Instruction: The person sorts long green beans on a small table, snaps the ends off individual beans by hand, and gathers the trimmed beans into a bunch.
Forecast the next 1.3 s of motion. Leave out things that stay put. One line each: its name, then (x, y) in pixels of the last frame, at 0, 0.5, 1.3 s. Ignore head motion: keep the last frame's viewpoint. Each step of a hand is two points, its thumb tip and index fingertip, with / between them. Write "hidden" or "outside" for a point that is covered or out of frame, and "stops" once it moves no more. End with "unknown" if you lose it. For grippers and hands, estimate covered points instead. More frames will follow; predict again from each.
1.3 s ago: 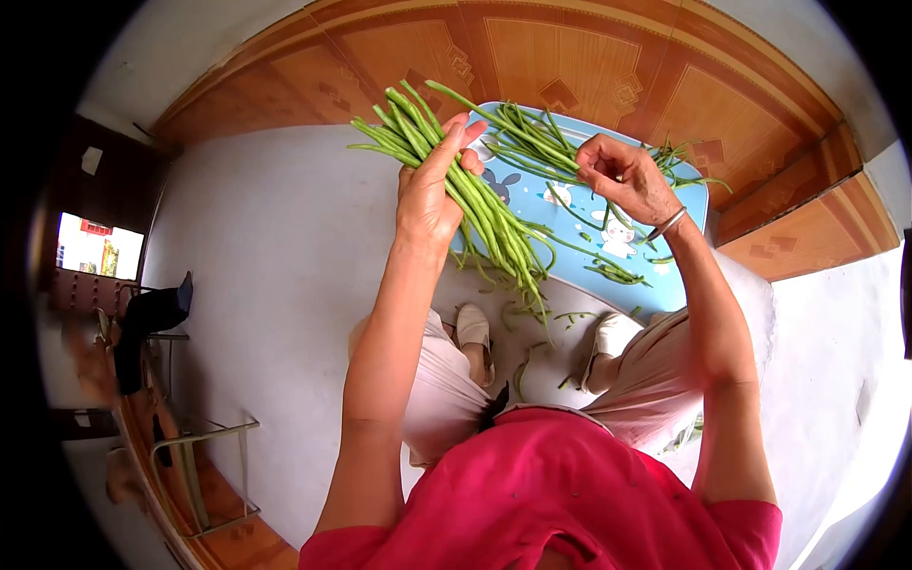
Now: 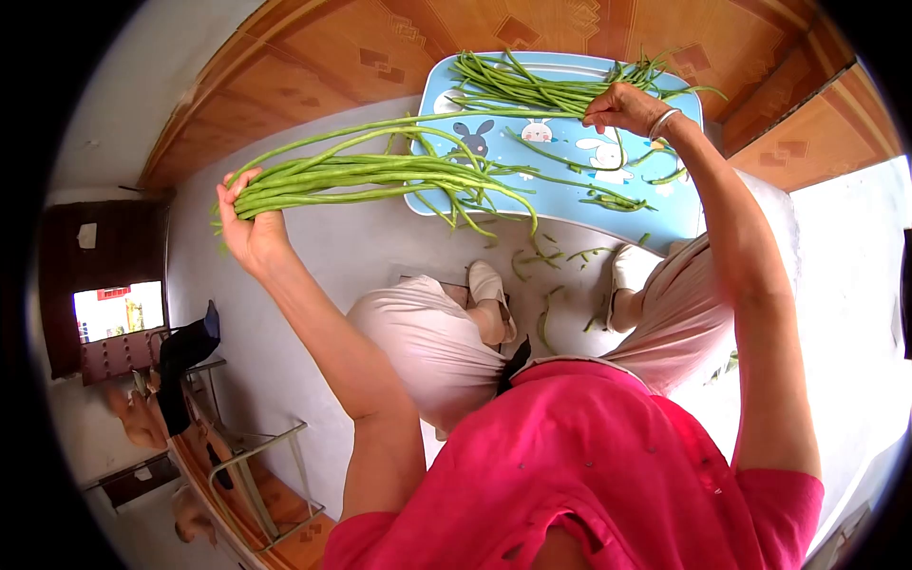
bunch of long green beans: (356, 175) (345, 192) (334, 210)
single long green bean: (406, 121) (361, 133) hidden
left hand: (217, 183)/(222, 187) (199, 203)/(204, 217) (205, 185)/(214, 184)
right hand: (588, 122)/(594, 128) (604, 137)/(614, 143) (581, 166)/(577, 160)

